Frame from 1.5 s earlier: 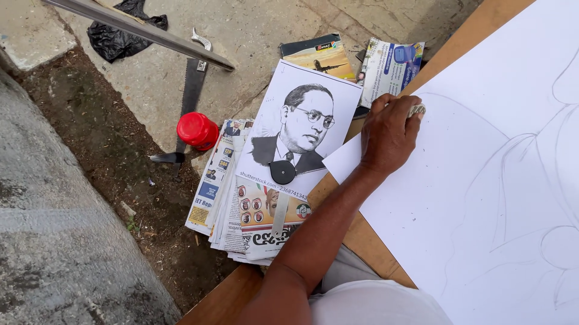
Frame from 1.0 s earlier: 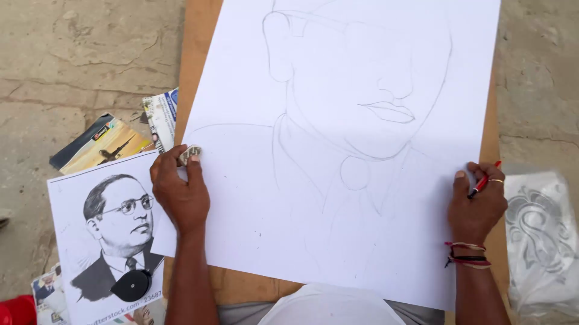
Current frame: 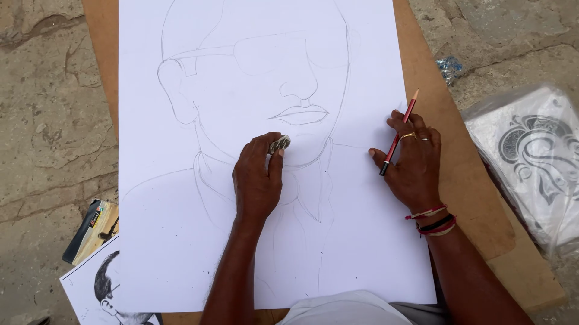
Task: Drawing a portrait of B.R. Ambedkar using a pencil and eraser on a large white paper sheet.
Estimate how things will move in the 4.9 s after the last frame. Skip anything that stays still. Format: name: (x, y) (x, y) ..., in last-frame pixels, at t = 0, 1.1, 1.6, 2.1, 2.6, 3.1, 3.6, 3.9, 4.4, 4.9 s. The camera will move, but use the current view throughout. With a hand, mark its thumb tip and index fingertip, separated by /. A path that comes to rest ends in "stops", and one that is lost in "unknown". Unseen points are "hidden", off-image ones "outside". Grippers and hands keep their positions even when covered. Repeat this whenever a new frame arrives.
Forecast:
large white paper sheet with portrait sketch: (267, 131) (273, 126) (273, 124) (279, 122) (279, 126) (281, 125) (282, 129) (280, 135) (277, 138) (278, 133)
red and black pencil: (399, 133) (393, 129) (393, 129) (395, 131) (398, 134) (399, 133) (398, 133) (389, 128) (286, 255) (328, 175)
small worn white eraser with printing: (280, 144) (345, 91) (349, 60) (344, 111) (340, 132) (335, 141) (317, 156) (225, 223) (138, 272) (137, 296)
left hand: (277, 149)/(277, 137) (343, 94)/(341, 86) (346, 60)/(345, 58) (337, 113)/(336, 115) (332, 132)/(330, 135) (328, 141)/(326, 142) (310, 160)/(309, 158) (228, 226)/(224, 218) (140, 276)/(129, 273) (135, 293)/(133, 286)
right hand: (374, 148)/(395, 118) (370, 148)/(385, 122) (370, 150)/(385, 122) (372, 151)/(387, 125) (373, 153)/(390, 127) (373, 153)/(390, 127) (373, 152)/(389, 126) (360, 154)/(382, 115) (288, 301)/(271, 262) (327, 211)/(319, 161)

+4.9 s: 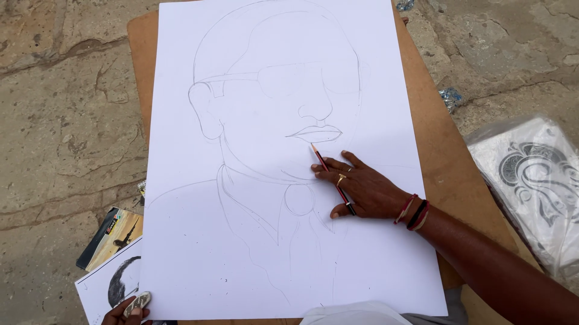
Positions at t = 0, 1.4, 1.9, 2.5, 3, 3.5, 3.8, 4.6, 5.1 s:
large white paper sheet with portrait sketch: (285, 149) (283, 137) (324, 84) (313, 79) (342, 101) (320, 122) (315, 121) (308, 133) (310, 119)
red and black pencil: (333, 179) (493, 63) (543, 179) (329, 287) (549, 134) (401, 133) (286, 132) (289, 166) (291, 107)
small worn white eraser with printing: (138, 304) (161, 241) (183, 204) (213, 151) (223, 147) (208, 145) (201, 160) (196, 158) (191, 159)
left hand: (136, 301)/(134, 294) (159, 242)/(165, 236) (129, 100)/(125, 99) (216, 157)/(210, 147) (222, 151)/(218, 144) (211, 148)/(206, 139) (200, 162)/(198, 153) (197, 161)/(194, 153) (194, 161)/(191, 153)
right hand: (332, 211)/(325, 166) (467, 77)/(485, 64) (512, 183)/(515, 170) (332, 318)/(315, 303) (529, 137)/(538, 137) (449, 158)/(463, 151) (272, 163)/(274, 130) (281, 167)/(279, 163) (286, 105)/(283, 105)

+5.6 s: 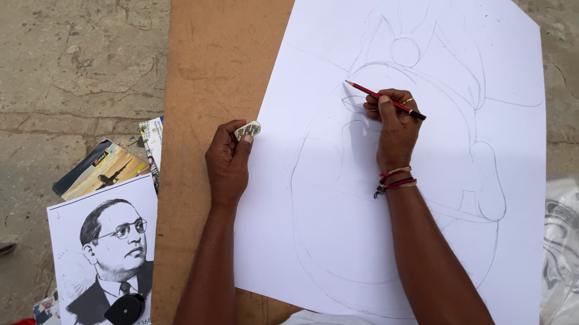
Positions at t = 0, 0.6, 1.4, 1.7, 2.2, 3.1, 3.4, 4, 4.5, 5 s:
red and black pencil: (385, 100) (401, 88) (400, 89) (402, 88) (402, 88) (399, 88) (396, 90) (391, 93) (385, 98) (377, 104)
right hand: (388, 94)/(383, 93) (400, 85)/(398, 81) (399, 84)/(394, 82) (400, 83)/(395, 82) (401, 84)/(397, 81) (398, 83)/(393, 81) (394, 86)/(390, 84) (389, 89)/(384, 88) (383, 95)/(377, 93) (376, 101)/(370, 100)

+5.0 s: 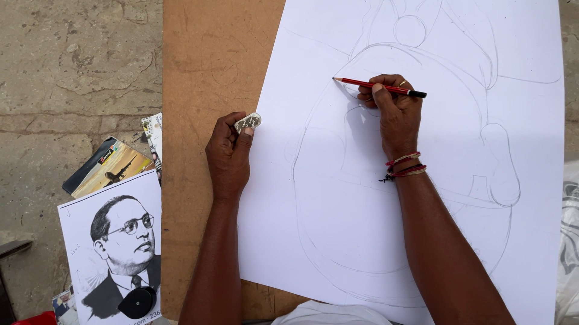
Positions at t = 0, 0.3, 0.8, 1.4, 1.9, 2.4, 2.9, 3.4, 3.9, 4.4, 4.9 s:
large white paper sheet with portrait sketch: (407, 122) (407, 122) (407, 120) (406, 122) (406, 121) (404, 125) (403, 127) (400, 127) (399, 131) (398, 135) (398, 136)
red and black pencil: (379, 87) (376, 92) (370, 98) (362, 111) (357, 120) (355, 131) (352, 143) (351, 153) (349, 163) (347, 168) (347, 174)
right hand: (378, 84)/(371, 84) (373, 87)/(367, 88) (368, 94)/(361, 94) (361, 109)/(356, 106) (355, 118)/(350, 115) (353, 130)/(347, 127) (349, 141)/(344, 138) (348, 151)/(343, 148) (345, 161)/(340, 158) (343, 168)/(337, 165) (342, 174)/(337, 170)

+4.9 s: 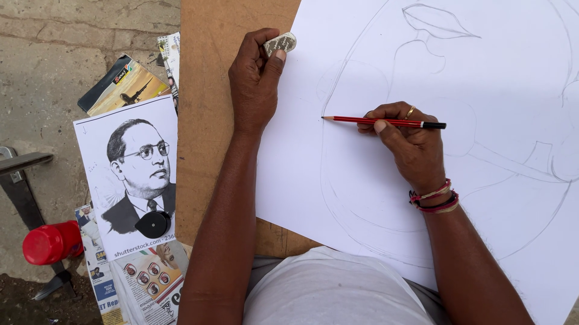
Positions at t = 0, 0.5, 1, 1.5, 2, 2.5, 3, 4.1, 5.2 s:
large white paper sheet with portrait sketch: (454, 79) (451, 83) (447, 91) (444, 96) (443, 101) (451, 87) (461, 75) (476, 76) (481, 90)
red and black pencil: (384, 122) (385, 132) (384, 149) (382, 166) (381, 185) (391, 203) (391, 123) stops
small worn white eraser with printing: (280, 44) (281, 44) (281, 45) (283, 44) (287, 51) (280, 50) (278, 46) (349, 59) (343, 87)
left hand: (282, 50)/(279, 35) (283, 48)/(280, 34) (283, 51)/(281, 38) (283, 49)/(281, 40) (286, 51)/(284, 60) (283, 55)/(280, 40) (279, 51)/(277, 38) (347, 66)/(351, 47) (329, 90)/(332, 86)
right hand: (378, 121)/(372, 116) (378, 131)/(372, 127) (376, 148)/(371, 144) (375, 166)/(369, 162) (374, 187)/(367, 182) (382, 207)/(376, 205) (384, 124)/(375, 120) (374, 139)/(380, 118) (376, 141)/(379, 123)

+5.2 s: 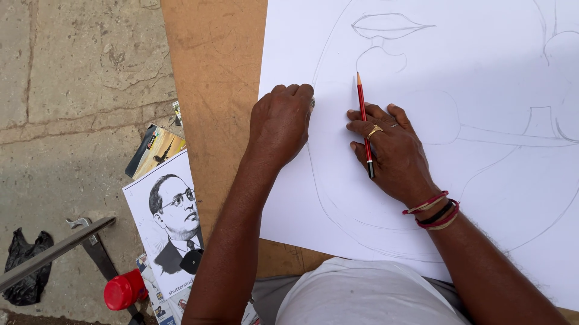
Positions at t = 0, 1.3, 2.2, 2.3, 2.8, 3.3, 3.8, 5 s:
large white paper sheet with portrait sketch: (439, 68) (436, 73) (442, 74) (442, 75) (443, 75) (442, 79) (442, 81) (437, 83)
small worn white eraser with printing: (311, 103) (305, 104) (312, 84) (315, 83) (315, 77) (311, 107) (306, 130) (296, 138)
left hand: (299, 110)/(301, 105) (303, 109)/(299, 103) (309, 90)/(308, 79) (310, 88)/(309, 79) (310, 82)/(310, 75) (305, 110)/(303, 109) (302, 135)/(299, 128) (296, 147)/(295, 136)

